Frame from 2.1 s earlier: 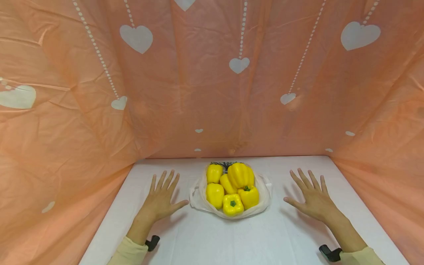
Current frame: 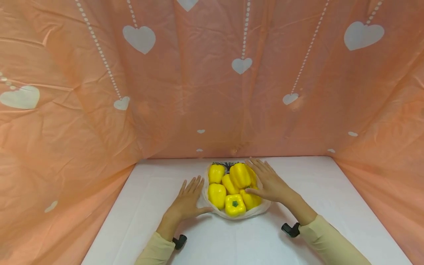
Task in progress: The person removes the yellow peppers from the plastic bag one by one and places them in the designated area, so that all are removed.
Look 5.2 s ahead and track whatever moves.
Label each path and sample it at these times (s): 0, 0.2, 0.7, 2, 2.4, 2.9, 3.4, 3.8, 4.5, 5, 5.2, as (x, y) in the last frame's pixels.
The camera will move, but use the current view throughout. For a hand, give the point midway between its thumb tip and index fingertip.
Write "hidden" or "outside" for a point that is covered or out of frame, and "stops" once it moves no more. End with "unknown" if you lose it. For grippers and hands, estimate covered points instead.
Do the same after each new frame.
yellow bell pepper: (240, 175) (240, 175) (241, 175) (259, 166) (269, 165) (277, 168) stops
right hand: (244, 176) (242, 176) (239, 176) (257, 167) (268, 166) (275, 168) (277, 170) (279, 170) (278, 171) (265, 182) (260, 187)

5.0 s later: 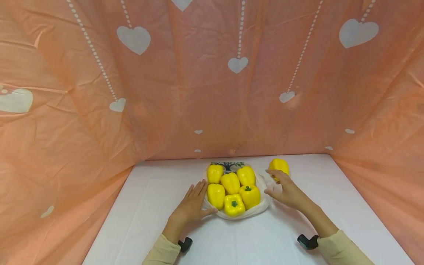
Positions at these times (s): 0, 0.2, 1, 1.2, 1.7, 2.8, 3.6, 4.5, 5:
yellow bell pepper: (250, 197) (250, 197) (250, 197) (250, 197) (249, 196) (256, 187) (277, 174) (301, 165) (301, 167)
right hand: (263, 181) (259, 186) (252, 195) (251, 195) (252, 196) (254, 185) (277, 173) (301, 164) (302, 166)

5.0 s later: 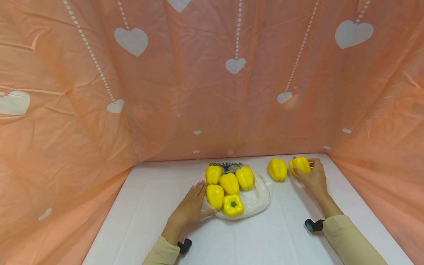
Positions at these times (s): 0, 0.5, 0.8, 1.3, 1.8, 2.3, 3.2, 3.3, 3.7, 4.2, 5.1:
yellow bell pepper: (233, 205) (233, 205) (233, 205) (233, 205) (233, 205) (233, 205) (233, 205) (233, 205) (233, 205) (234, 206) (240, 196)
right hand: (300, 166) (296, 167) (294, 169) (295, 171) (292, 172) (271, 179) (245, 199) (242, 200) (237, 203) (235, 204) (243, 197)

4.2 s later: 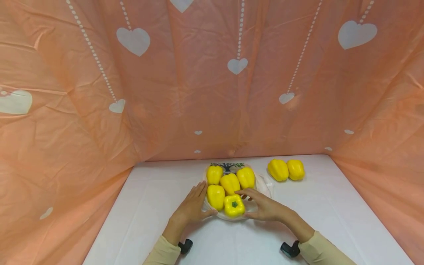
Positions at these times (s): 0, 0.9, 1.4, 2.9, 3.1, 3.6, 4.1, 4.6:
yellow bell pepper: (235, 206) (241, 197) (253, 189) (311, 168) (315, 166) (317, 165) (315, 167) (313, 167)
right hand: (236, 205) (244, 198) (256, 190) (309, 166) (313, 164) (318, 163) (316, 166) (314, 167)

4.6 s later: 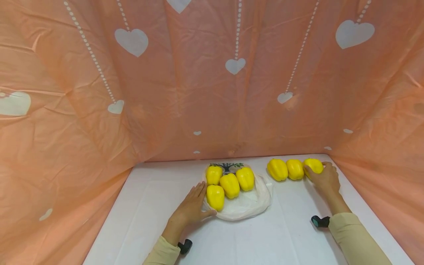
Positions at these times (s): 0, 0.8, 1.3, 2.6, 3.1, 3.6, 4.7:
right hand: (314, 166) (315, 169) (306, 166) (255, 174) (246, 178) stops

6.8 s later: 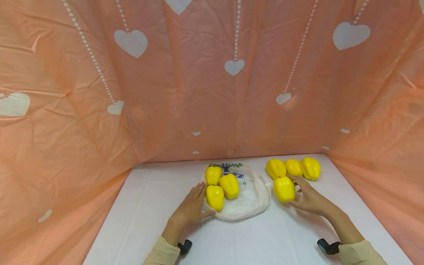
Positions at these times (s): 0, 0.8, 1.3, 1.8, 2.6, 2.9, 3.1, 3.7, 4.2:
right hand: (284, 190) (286, 191) (285, 190) (280, 185) (255, 181) (246, 182) (242, 183) (232, 184) (229, 184)

